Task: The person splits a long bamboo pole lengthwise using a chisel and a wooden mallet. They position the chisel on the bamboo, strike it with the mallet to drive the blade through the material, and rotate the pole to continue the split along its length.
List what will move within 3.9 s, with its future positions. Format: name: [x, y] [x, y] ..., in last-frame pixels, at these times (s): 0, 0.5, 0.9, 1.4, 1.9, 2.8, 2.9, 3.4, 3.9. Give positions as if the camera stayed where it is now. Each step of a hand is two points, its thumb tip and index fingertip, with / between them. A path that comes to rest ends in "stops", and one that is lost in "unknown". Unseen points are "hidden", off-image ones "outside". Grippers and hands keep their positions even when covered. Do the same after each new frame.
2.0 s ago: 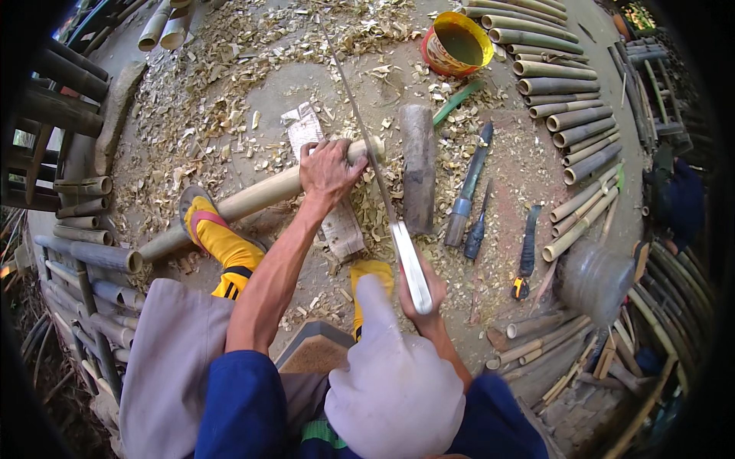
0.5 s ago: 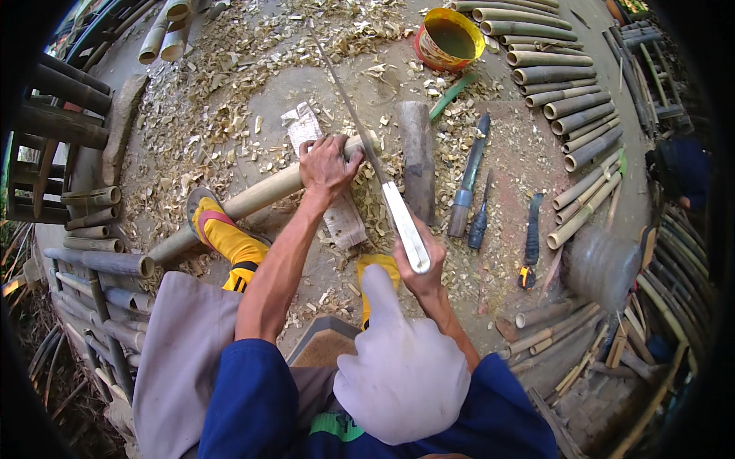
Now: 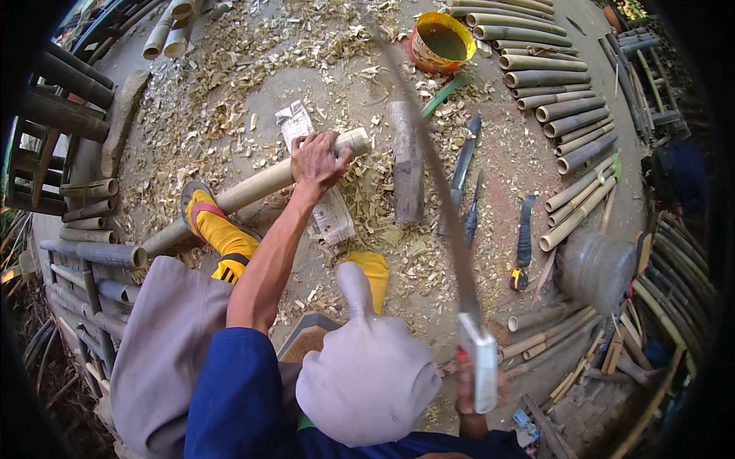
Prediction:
long pale bamboo pole: [255, 188] [237, 198] [237, 198] [236, 197] [253, 189] stops
hand saw with white handle: [457, 247] [544, 232] [544, 184] [532, 184] [536, 187] [527, 182] stops
chisel with black wrapped handle: [472, 216] [472, 216] [472, 216] [472, 216] [472, 216] [430, 226] [414, 210] [385, 223] [387, 217]
wooden log mallet: [407, 162] [407, 162] [407, 162] [407, 162] [407, 162] [407, 162] [407, 162] [411, 160] [412, 221]
left hand: [348, 151]/[335, 138] [280, 217]/[269, 188] [224, 221]/[212, 195] [207, 228]/[208, 197] [209, 229]/[210, 200] [399, 235]/[417, 201] [388, 218]/[389, 189] [362, 209]/[355, 195] [357, 212]/[350, 182]
right hand: [455, 368]/[475, 351] [527, 257]/[543, 241] [517, 233]/[534, 207] [501, 235]/[517, 206] [492, 229]/[506, 210] [417, 237]/[430, 200] [431, 211]/[442, 168] [403, 203]/[433, 161] [395, 266]/[411, 247]

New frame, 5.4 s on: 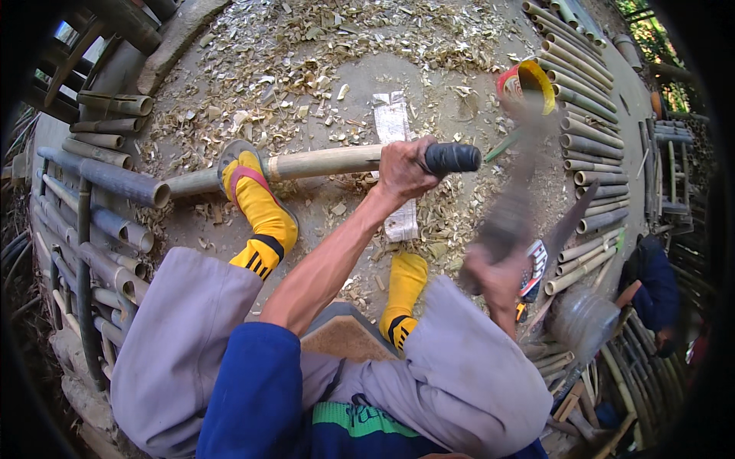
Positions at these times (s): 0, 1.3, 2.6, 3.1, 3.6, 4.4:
chisel with black wrapped handle: [434, 160] [413, 207] [395, 133] [445, 146] [419, 146] [349, 125]
wooden log mallet: [508, 218] [447, 269] [506, 246] [577, 190] [477, 212] [443, 252]
left hand: [442, 166]/[434, 154] [476, 192]/[463, 180] [425, 136]/[416, 122] [445, 156]/[432, 143] [432, 157]/[421, 146] [412, 124]/[400, 118]
right hand: [492, 255]/[536, 211] [420, 295]/[453, 275] [521, 263]/[551, 246] [552, 247]/[602, 194] [452, 264]/[497, 212] [418, 268]/[450, 242]

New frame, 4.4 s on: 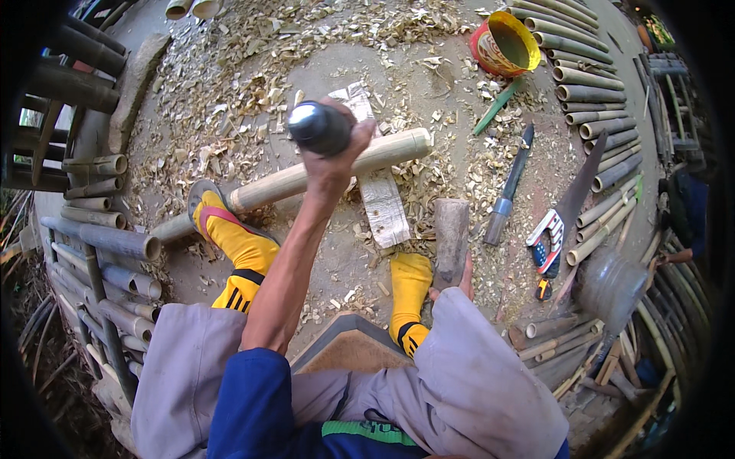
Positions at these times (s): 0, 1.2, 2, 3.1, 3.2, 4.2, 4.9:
long pale bamboo pole: [285, 182] [285, 182] [285, 182] [270, 190] [271, 190] [267, 193] [287, 184]
chisel with black wrapped handle: [322, 130] [395, 102] [427, 142] [387, 224] [383, 223] [303, 221] [320, 224]
wooden log mallet: [450, 244] [563, 145] [467, 233] stops
left hand: [369, 124]/[353, 121] [417, 118]/[403, 116] [422, 155]/[419, 149] [419, 152]/[410, 144] [417, 153]/[409, 145] [410, 142]/[407, 142] [307, 187]/[316, 149]
right hand: [424, 267]/[456, 233] [515, 195]/[594, 122] [477, 242]/[516, 197] [378, 246]/[393, 228] [371, 243]/[386, 225] [303, 260]/[308, 255] [326, 246]/[333, 220]

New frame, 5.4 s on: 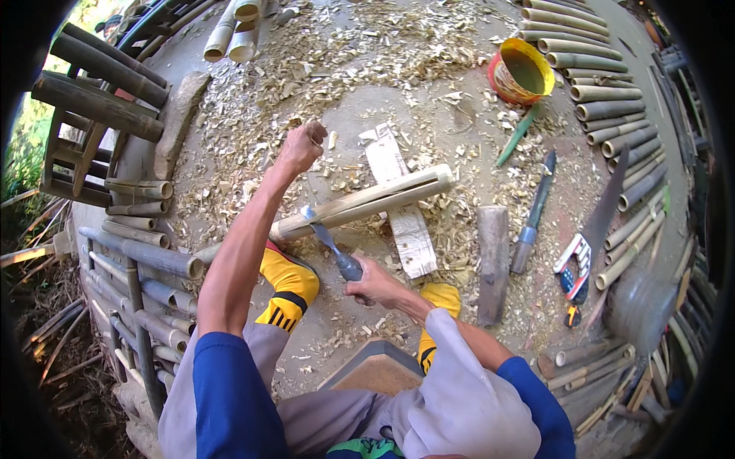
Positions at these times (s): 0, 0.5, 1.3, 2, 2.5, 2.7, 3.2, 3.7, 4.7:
long pale bamboo pole: [324, 217] [324, 217] [324, 217] [324, 217] [324, 217] [324, 217] [324, 217] [378, 201] [375, 203]
chisel with black wrapped handle: [341, 257] [351, 260] [351, 258] [351, 260] [353, 260] [351, 261] [374, 269] [459, 274] [423, 255]
small pale bamboo chip: [332, 140] [332, 140] [332, 140] [292, 207] [309, 213] [310, 213] [311, 218] [376, 193] [383, 191]
left hand: [323, 149]/[326, 136] [352, 168]/[352, 158] [326, 145]/[329, 135] [289, 204]/[288, 201] [302, 212]/[303, 210] [304, 211]/[305, 210] [298, 230]/[299, 207] [357, 226]/[358, 194] [435, 244]/[423, 243]
right hand: [345, 292]/[347, 273] [353, 294]/[352, 272] [354, 294]/[352, 266] [355, 294]/[348, 268] [357, 296]/[350, 267] [357, 296]/[352, 271] [380, 300]/[383, 271] [458, 305]/[470, 278] [490, 298]/[519, 272]

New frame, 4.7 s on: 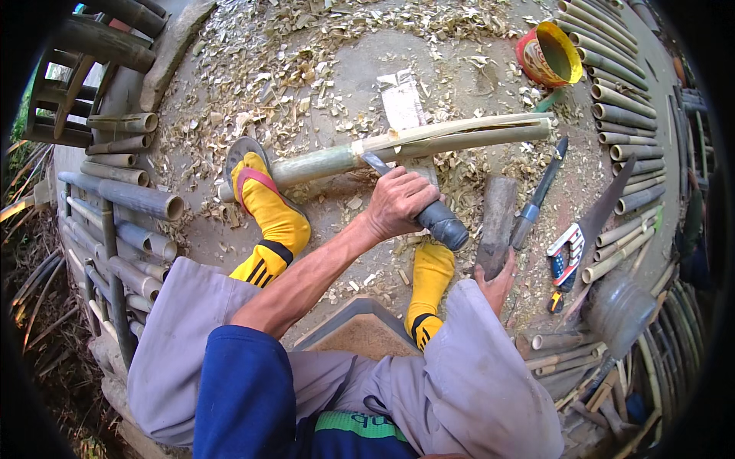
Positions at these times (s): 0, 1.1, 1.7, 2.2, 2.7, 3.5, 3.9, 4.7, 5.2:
chisel with black wrapped handle: [427, 211] [422, 131] [434, 134] [432, 137] [429, 137] [409, 142] [270, 113] [358, 108] [429, 125]
wooden log mallet: [496, 226] [675, 261] [640, 254] [656, 280] [646, 305] [585, 174] [474, 250] [473, 246] [505, 119]
left hand: [441, 201]/[429, 198] [438, 133]/[423, 125] [439, 136]/[425, 130] [438, 136]/[424, 130] [439, 139]/[427, 130] [417, 145]/[409, 138] [291, 117]/[282, 106] [395, 110]/[381, 102] [434, 125]/[422, 113]
right hand: [481, 268]/[515, 247] [617, 273]/[650, 185] [535, 276]/[615, 208] [572, 283]/[623, 216] [598, 287]/[643, 220] [531, 256]/[603, 212] [476, 291]/[528, 267] [484, 277]/[529, 252] [510, 225]/[566, 129]

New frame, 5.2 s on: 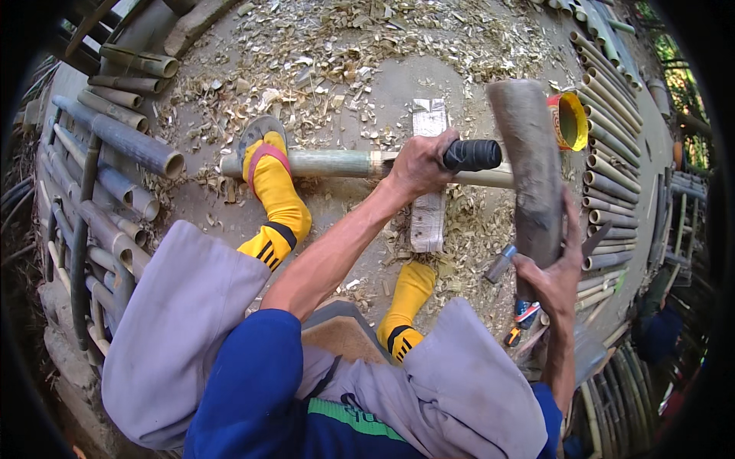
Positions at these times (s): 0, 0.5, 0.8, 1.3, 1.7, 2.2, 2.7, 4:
long pale bamboo pole: [379, 164] [379, 164] [379, 164] [379, 164] [389, 159] [382, 160] [418, 147] [373, 40]
hand saw with white handle: [588, 246] [588, 246] [588, 246] [588, 246] [588, 246] [588, 246] [588, 246] [572, 277]
chisel with black wrapped handle: [454, 156] [451, 151] [444, 111] [452, 226] [413, 239] [397, 222] [451, 265] [515, 262]
wooden log mallet: [532, 174] [525, 194] [463, 270] [445, 278] stops
left hand: [458, 157]/[452, 144] [453, 155]/[450, 146] [443, 132]/[440, 122] [439, 221]/[443, 216] [462, 171]/[467, 157] [470, 168]/[469, 168] [455, 163]/[456, 157] [413, 92]/[402, 55]
right hand: [514, 259]/[572, 192] [488, 268]/[544, 222] [456, 298]/[500, 277] [468, 275]/[501, 238] [407, 261]/[422, 248] [385, 235]/[397, 226] [442, 282]/[455, 278] [510, 288]/[524, 281]

